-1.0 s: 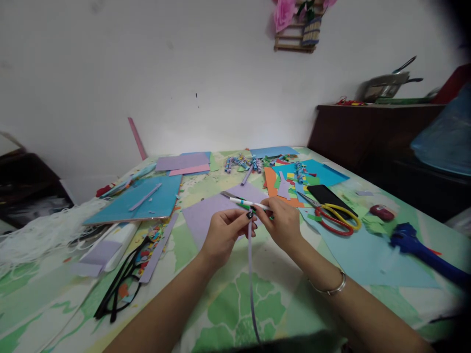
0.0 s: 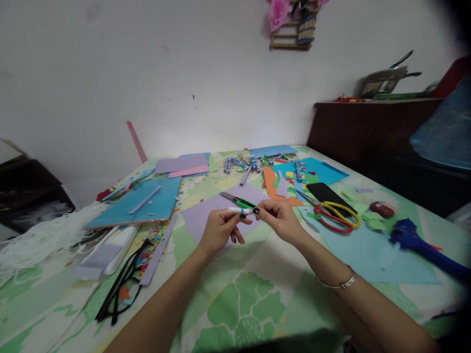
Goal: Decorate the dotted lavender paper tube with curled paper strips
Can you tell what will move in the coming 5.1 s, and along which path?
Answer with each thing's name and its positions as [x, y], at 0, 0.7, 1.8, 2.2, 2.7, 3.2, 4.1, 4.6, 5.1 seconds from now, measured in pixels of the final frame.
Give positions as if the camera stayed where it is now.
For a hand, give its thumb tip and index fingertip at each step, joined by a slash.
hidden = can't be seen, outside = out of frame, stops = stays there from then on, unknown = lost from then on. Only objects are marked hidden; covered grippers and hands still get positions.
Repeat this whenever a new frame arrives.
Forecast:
white pen with teal band: [247, 211] [243, 214] [251, 199] [252, 202] [251, 211] [248, 216] [242, 217] [239, 213] [237, 210]
lavender paper strip: [246, 207] [247, 213] [253, 216] [245, 227] [239, 228] [228, 231] [236, 172] [233, 170] [229, 183]
left hand: [247, 214]/[251, 216] [242, 216]/[247, 225] [260, 226]/[262, 235] [256, 224]/[258, 223] [249, 225]/[259, 222] [240, 209]/[247, 206] [248, 219]/[251, 211] [246, 217]/[247, 214] [246, 217]/[245, 213]
right hand: [254, 209]/[259, 221] [251, 213]/[254, 225] [259, 201]/[262, 209] [257, 204]/[260, 208] [252, 212]/[250, 210] [249, 216]/[243, 215] [251, 214]/[249, 216] [252, 214]/[243, 205] [250, 215]/[237, 207]

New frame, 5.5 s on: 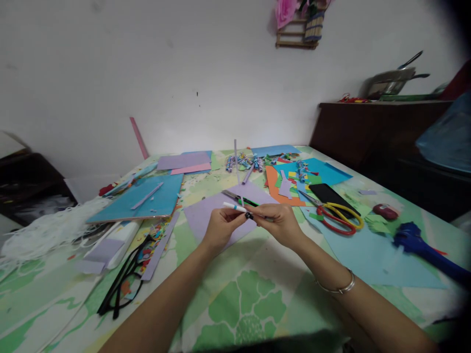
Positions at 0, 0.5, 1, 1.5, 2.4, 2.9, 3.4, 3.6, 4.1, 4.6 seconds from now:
white pen with teal band: [241, 209] [241, 207] [237, 209] [244, 214] [244, 211] [245, 215] [244, 214] [246, 215] [248, 215] [250, 215]
lavender paper strip: [237, 176] [243, 201] [242, 210] [250, 219] [245, 226] [246, 230] [264, 246] [259, 188] [271, 196] [256, 187]
right hand: [253, 215]/[244, 208] [254, 212]/[243, 208] [255, 218]/[239, 212] [255, 208]/[244, 199] [252, 214]/[249, 209] [252, 214]/[247, 211] [250, 218]/[249, 210] [253, 213]/[252, 213] [249, 217]/[255, 215] [255, 211]/[256, 216]

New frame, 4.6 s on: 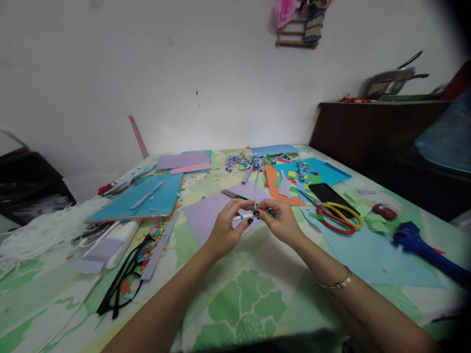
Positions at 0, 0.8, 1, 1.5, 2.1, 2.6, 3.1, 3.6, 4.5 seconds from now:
white pen with teal band: [250, 215] [251, 216] [252, 216] [247, 215] [246, 213] [242, 206] [236, 202] [238, 200] [252, 210]
lavender paper strip: [256, 186] [254, 191] [254, 191] [252, 189] [251, 188] [269, 194] [257, 204] [241, 212] [252, 248]
left hand: [252, 218]/[256, 205] [251, 220]/[258, 215] [250, 220]/[256, 213] [251, 215]/[253, 215] [253, 218]/[251, 212] [244, 205]/[243, 205] [237, 202]/[236, 202] [234, 202]/[230, 200] [248, 215]/[249, 213]
right hand: [255, 211]/[256, 216] [257, 211]/[256, 213] [257, 212]/[257, 217] [257, 210]/[255, 211] [256, 209]/[255, 208] [261, 204]/[264, 206] [264, 205]/[267, 203] [252, 230]/[249, 231] [257, 209]/[257, 206]

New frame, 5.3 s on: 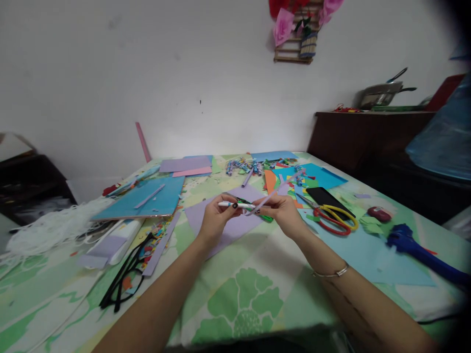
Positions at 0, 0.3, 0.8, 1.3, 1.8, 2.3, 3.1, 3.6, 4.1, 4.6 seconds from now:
white pen with teal band: [241, 206] [239, 205] [238, 208] [239, 203] [230, 223] [241, 198] [260, 178] [245, 201] [241, 219] [252, 194]
lavender paper strip: [262, 203] [253, 210] [251, 210] [264, 195] [252, 216] [254, 201] [256, 205] [230, 223] [233, 190] [254, 209]
left hand: [241, 204]/[236, 202] [240, 201]/[234, 200] [241, 202]/[233, 202] [240, 215]/[244, 192] [245, 211]/[252, 211] [252, 213]/[251, 213] [250, 219]/[252, 222] [240, 208]/[251, 206] [230, 211]/[238, 203] [248, 220]/[251, 220]
right hand: [255, 211]/[254, 204] [253, 213]/[253, 207] [252, 215]/[248, 211] [255, 213]/[252, 209] [250, 229]/[247, 225] [257, 212]/[257, 205] [272, 189]/[272, 189] [259, 204]/[252, 201] [256, 214]/[252, 205] [265, 200]/[262, 194]

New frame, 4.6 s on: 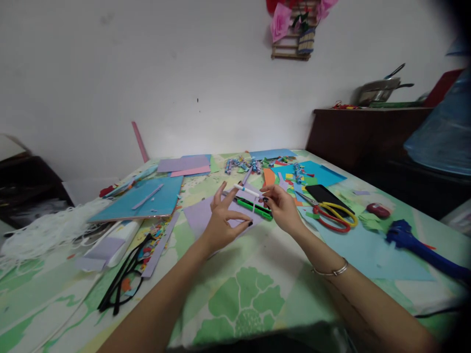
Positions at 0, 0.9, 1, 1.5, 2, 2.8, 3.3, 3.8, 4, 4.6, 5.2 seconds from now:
white pen with teal band: [252, 193] [243, 215] [243, 214] [242, 202] [242, 206] [243, 212] [240, 211] [237, 210] [238, 209] [238, 208] [244, 211]
lavender paper strip: [254, 208] [242, 202] [240, 205] [237, 192] [248, 209] [247, 213] [243, 215] [246, 211] [246, 210] [238, 193] [245, 212]
left hand: [248, 219]/[251, 219] [239, 202]/[243, 201] [238, 201]/[243, 201] [247, 213]/[245, 212] [247, 215]/[246, 222] [245, 217]/[247, 212] [240, 223]/[246, 213] [246, 214]/[244, 212] [246, 211]/[237, 204] [239, 207]/[240, 206] [243, 215]/[243, 213]
right hand: [265, 199]/[262, 192] [261, 215]/[250, 211] [261, 215]/[250, 210] [264, 207]/[252, 199] [261, 212]/[251, 207] [263, 211]/[253, 206] [265, 211]/[253, 207] [262, 213]/[250, 210] [262, 213]/[250, 211] [255, 216]/[248, 214] [259, 212]/[249, 213]

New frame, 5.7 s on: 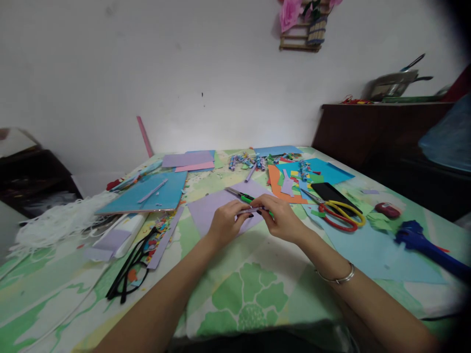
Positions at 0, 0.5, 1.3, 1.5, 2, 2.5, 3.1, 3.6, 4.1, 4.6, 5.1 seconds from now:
lavender paper strip: [250, 210] [254, 207] [251, 210] [251, 211] [250, 220] [253, 218] [250, 207] [240, 198] stops
left hand: [250, 213]/[253, 210] [250, 211]/[251, 207] [249, 213]/[252, 209] [249, 214]/[249, 212] [254, 218]/[251, 214] [253, 222]/[256, 207] [249, 207]/[246, 206] [247, 203]/[244, 202] stops
right hand: [262, 211]/[251, 209] [265, 204]/[259, 206] [261, 211]/[257, 215] [262, 211]/[258, 216] [263, 210]/[260, 216] [265, 206]/[265, 212] [264, 210]/[261, 211] stops

